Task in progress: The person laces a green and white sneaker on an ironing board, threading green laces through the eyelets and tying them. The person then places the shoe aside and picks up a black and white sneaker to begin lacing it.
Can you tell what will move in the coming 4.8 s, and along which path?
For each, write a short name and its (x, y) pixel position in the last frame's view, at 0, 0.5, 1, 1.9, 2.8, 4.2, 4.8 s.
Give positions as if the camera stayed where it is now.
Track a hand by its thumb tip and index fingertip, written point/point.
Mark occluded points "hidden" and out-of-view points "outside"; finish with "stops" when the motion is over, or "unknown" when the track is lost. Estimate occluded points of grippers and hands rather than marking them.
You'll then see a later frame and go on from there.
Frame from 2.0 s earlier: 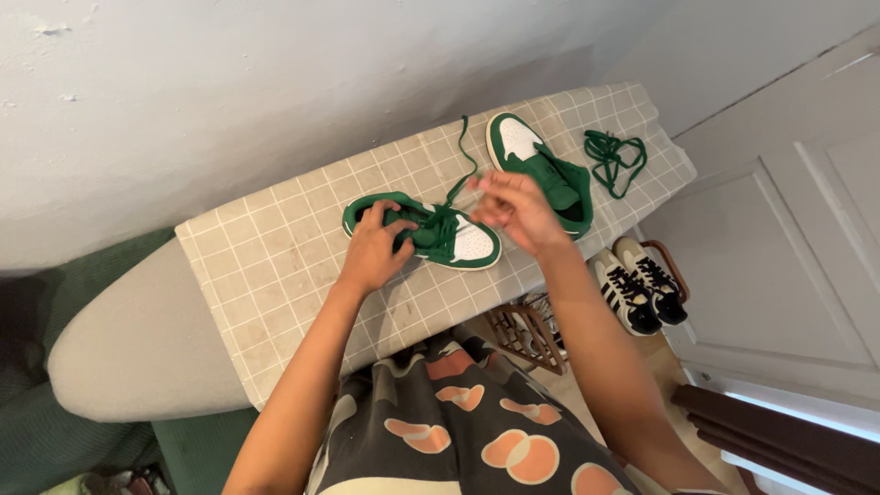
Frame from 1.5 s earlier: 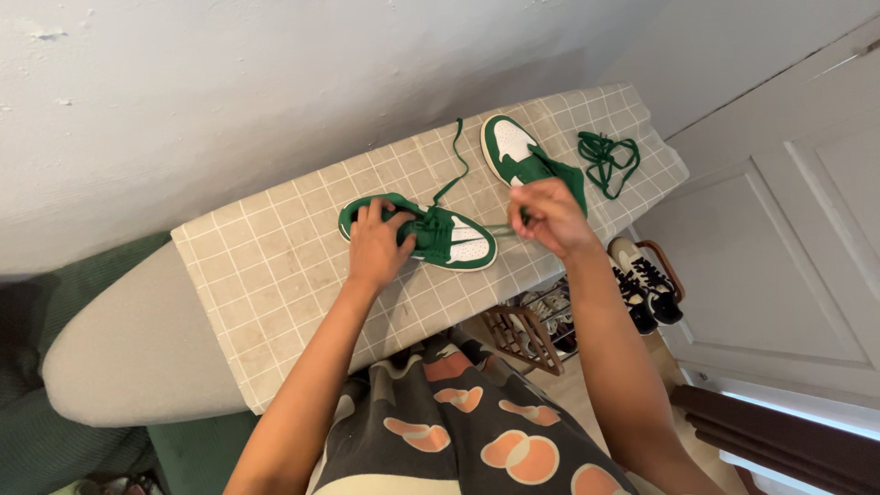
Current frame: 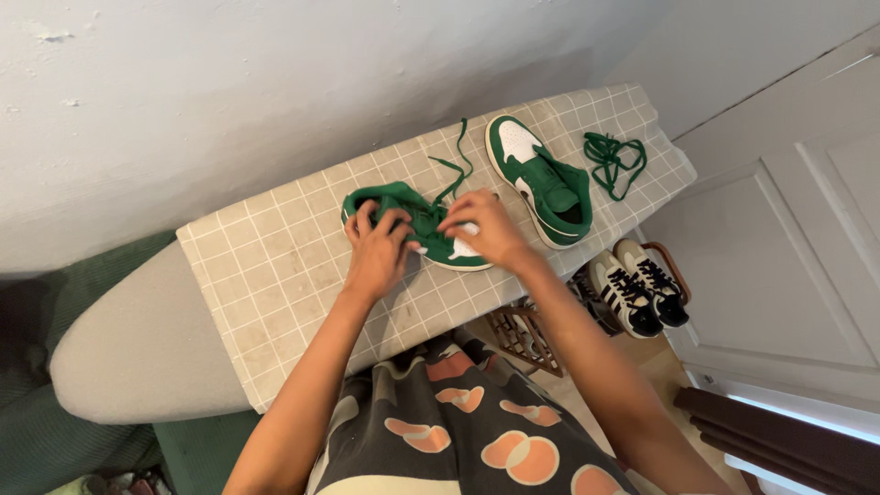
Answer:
right hand: (448, 234)/(445, 225) (428, 241)/(440, 231) (446, 228)/(448, 231) (452, 232)/(462, 218) (500, 201)/(508, 193) (441, 243)/(444, 226) (485, 237)/(484, 233)

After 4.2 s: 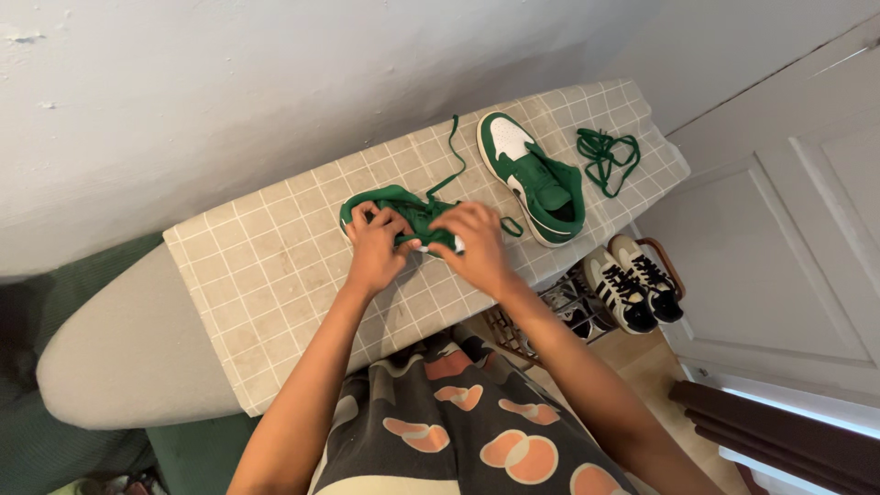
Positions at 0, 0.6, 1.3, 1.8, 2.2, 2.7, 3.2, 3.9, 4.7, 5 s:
green and white sneaker: (418, 223) (421, 220) (424, 224) (421, 224) (412, 247) (411, 246) (408, 248) (411, 245) stops
green shoelace: (440, 209) (443, 211) (447, 218) (443, 218) (438, 229) (415, 224) (423, 242) (428, 234) (435, 234) (436, 227)
left hand: (417, 247)/(408, 235) (421, 241)/(411, 230) (426, 255)/(422, 244) (420, 256)/(414, 243) (428, 227)/(410, 214) (381, 197)/(372, 207) (403, 228)/(410, 210) (397, 222)/(401, 213) (390, 224)/(398, 213) (398, 236)/(398, 213)
right hand: (435, 244)/(439, 227) (480, 237)/(479, 233) (432, 252)/(437, 249) (456, 259)/(459, 255) (457, 225)/(450, 219) (441, 226)/(436, 222) (420, 240)/(432, 233) (437, 219)/(435, 223) (451, 206)/(450, 217) (463, 197)/(447, 195)

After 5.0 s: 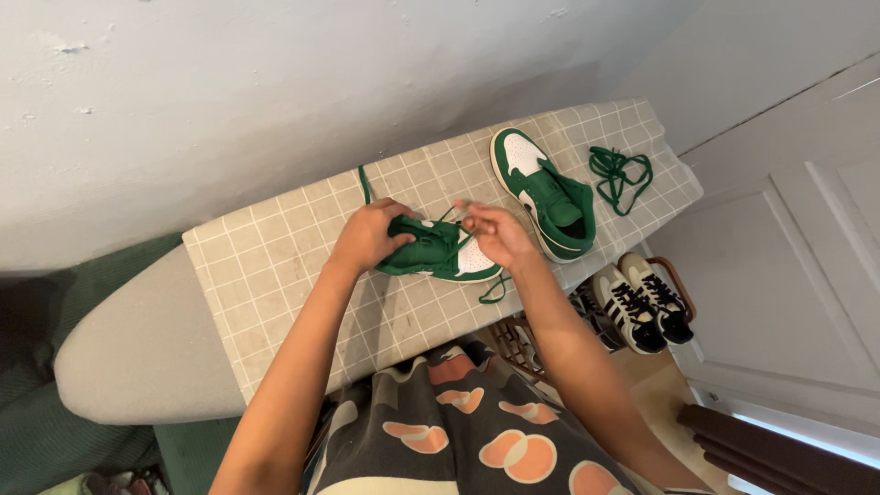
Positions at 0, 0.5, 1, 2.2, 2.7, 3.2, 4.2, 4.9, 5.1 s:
green shoelace: (447, 234) (466, 226) (450, 244) (464, 219) (465, 227) (450, 240) (461, 225) (443, 233) (440, 224)
left hand: (410, 241)/(411, 219) (407, 241)/(405, 209) (394, 234)/(382, 219) (406, 243)/(410, 217) (404, 237)/(412, 218) (415, 232)/(420, 223) (420, 276)/(422, 262) (419, 263)/(416, 246) (422, 254)/(417, 240)
right hand: (474, 206)/(459, 203) (503, 201)/(497, 207) (436, 225)/(432, 218) (526, 159)/(510, 163) (475, 187)/(478, 180) (433, 222)/(431, 219) (457, 254)/(457, 243) (438, 229)/(438, 221) (445, 256)/(447, 247)

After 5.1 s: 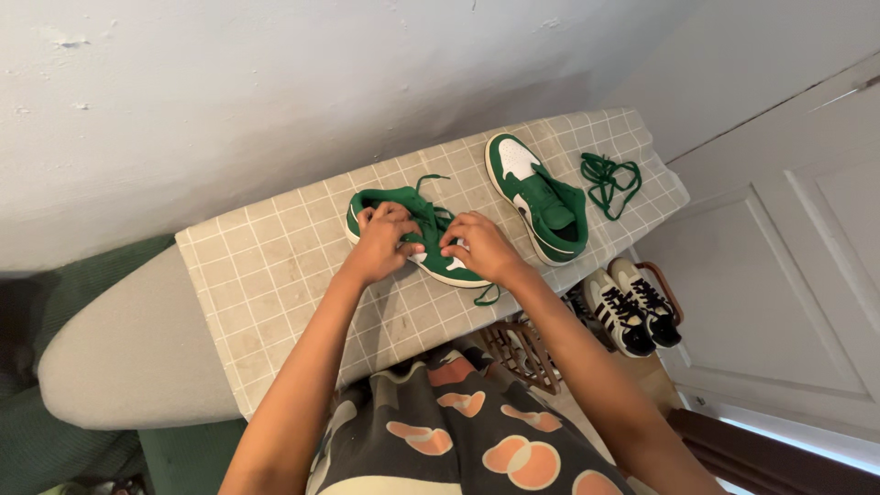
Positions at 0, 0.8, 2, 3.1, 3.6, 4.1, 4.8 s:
green shoelace: (439, 224) (445, 220) (451, 218) (476, 217) (451, 215) (478, 219) (469, 226)
left hand: (420, 254)/(416, 240) (428, 234)/(423, 223) (421, 236)/(416, 222) (424, 233)/(419, 222) (426, 235)/(422, 221) (423, 239)/(419, 225) (433, 263)/(431, 248)
right hand: (444, 256)/(446, 247) (447, 241)/(457, 238) (480, 216)/(480, 221) (545, 188)/(541, 193) (445, 239)/(446, 231) (554, 183)/(550, 180) (450, 265)/(457, 257)

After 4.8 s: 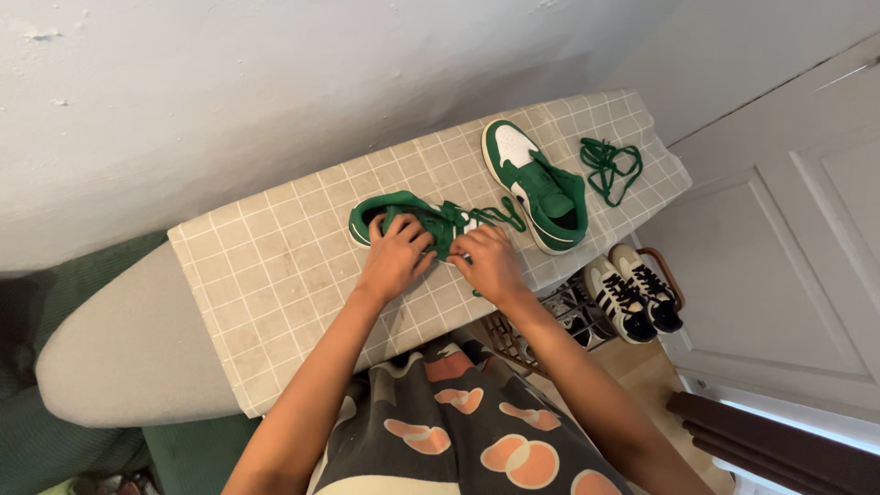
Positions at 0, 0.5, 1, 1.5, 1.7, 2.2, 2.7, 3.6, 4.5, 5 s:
green shoelace: (469, 220) (477, 221) (478, 223) (480, 228) (478, 227) (452, 225) (438, 216) (445, 220) (458, 223) (470, 214)
left hand: (432, 257)/(430, 242) (432, 262)/(438, 251) (439, 261)/(435, 249) (426, 262)/(424, 249) (422, 255)/(419, 250) (446, 239)/(440, 228) (359, 196)/(359, 202) (423, 228)/(430, 220) (411, 229)/(422, 226) (417, 228)/(424, 223)
right hand: (449, 260)/(457, 252) (449, 265)/(452, 260) (452, 275)/(455, 270) (501, 215)/(502, 207) (505, 208)/(501, 194) (454, 219)/(453, 208) (445, 222)/(454, 221) (449, 231)/(449, 232) (468, 211)/(456, 215) (524, 171)/(504, 160)

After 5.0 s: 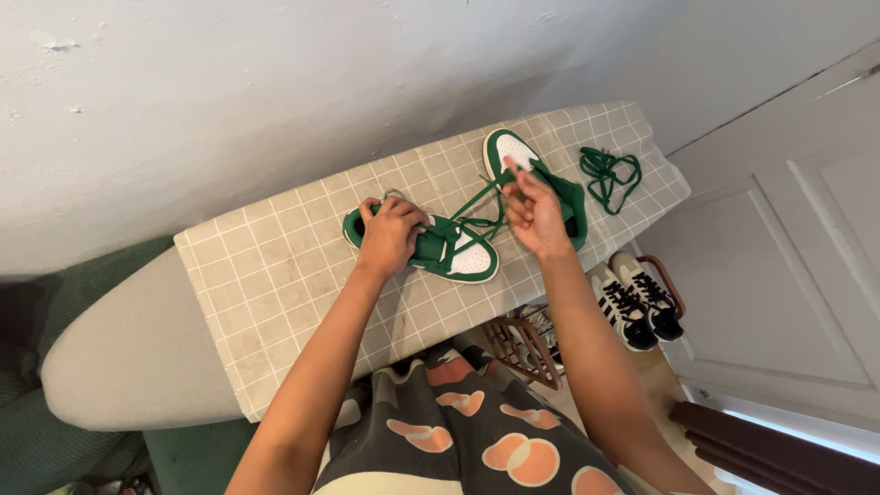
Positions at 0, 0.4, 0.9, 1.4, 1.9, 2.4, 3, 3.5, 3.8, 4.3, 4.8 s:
green shoelace: (470, 216) (479, 218) (468, 225) (471, 218) (466, 218) (455, 222) (470, 222) (464, 203) (455, 201) (463, 200) (463, 206)
left hand: (418, 230)/(425, 226) (413, 223)/(417, 206) (407, 215)/(404, 198) (411, 211)/(402, 212) (407, 226)/(410, 214) (416, 226)/(427, 227) (412, 233)/(426, 225) (432, 264)/(432, 253) (437, 242)/(429, 237) (430, 261)/(428, 249) (424, 248)/(421, 240)
right hand: (524, 174)/(504, 163) (520, 185)/(527, 189) (447, 224)/(447, 218) (500, 181)/(503, 183) (492, 178)/(502, 167) (442, 224)/(443, 218) (472, 196)/(478, 181) (460, 250)/(461, 238) (438, 216)/(439, 195) (447, 259)/(445, 250) (462, 247)/(462, 242)

